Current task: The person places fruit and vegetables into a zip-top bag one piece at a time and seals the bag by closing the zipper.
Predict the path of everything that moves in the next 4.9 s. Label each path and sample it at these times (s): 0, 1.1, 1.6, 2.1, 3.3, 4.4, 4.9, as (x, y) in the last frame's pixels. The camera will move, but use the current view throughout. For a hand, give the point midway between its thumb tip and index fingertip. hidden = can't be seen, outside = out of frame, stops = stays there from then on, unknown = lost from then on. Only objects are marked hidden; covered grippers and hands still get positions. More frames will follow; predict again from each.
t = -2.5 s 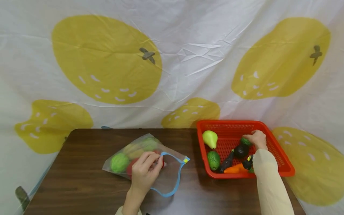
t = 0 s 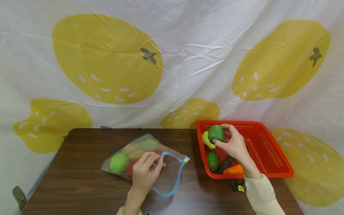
dark green round vegetable: (216, 134) (158, 176) (140, 161) hidden hidden hidden hidden
right hand: (211, 132) (150, 168) (148, 164) unknown

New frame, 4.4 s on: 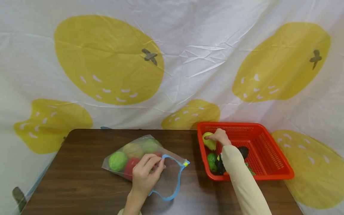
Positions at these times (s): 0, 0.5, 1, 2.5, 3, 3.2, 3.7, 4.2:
yellow-green pear: (210, 140) (210, 141) (213, 138) (160, 180) (139, 162) (139, 159) (140, 150) hidden
right hand: (204, 136) (204, 136) (208, 133) (157, 172) (146, 165) unknown

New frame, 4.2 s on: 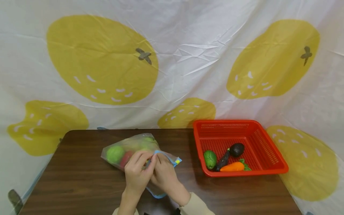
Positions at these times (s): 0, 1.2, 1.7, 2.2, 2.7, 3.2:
green striped oval melon: (210, 159) (210, 159) (210, 160) (209, 159) (209, 157) (214, 149)
right hand: (149, 159) (207, 139) (204, 147) (203, 152) (203, 153) (209, 145)

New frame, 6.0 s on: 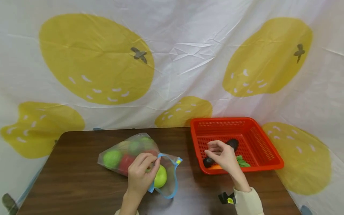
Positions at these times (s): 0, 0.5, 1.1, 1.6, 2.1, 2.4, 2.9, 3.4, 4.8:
dark avocado: (232, 145) (232, 145) (231, 147) (231, 147) (231, 147) (229, 138) (216, 138) (173, 180) hidden
right hand: (200, 146) (224, 131) (223, 141) (223, 142) (222, 143) (222, 134) (212, 136) (173, 172) unknown

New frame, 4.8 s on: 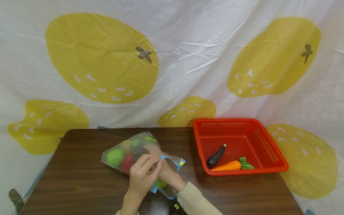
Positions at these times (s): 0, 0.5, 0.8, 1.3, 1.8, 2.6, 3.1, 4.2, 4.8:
dark purple eggplant: (216, 157) (216, 157) (216, 157) (215, 158) (215, 159) (220, 142) (212, 153) hidden hidden

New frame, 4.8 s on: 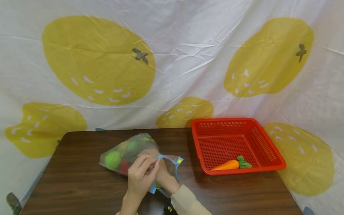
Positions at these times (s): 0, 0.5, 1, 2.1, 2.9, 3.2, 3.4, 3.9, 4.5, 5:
orange carrot with green leaves: hidden hidden hidden (228, 166) (223, 150) (218, 149) (214, 153) (183, 175) (148, 172) hidden

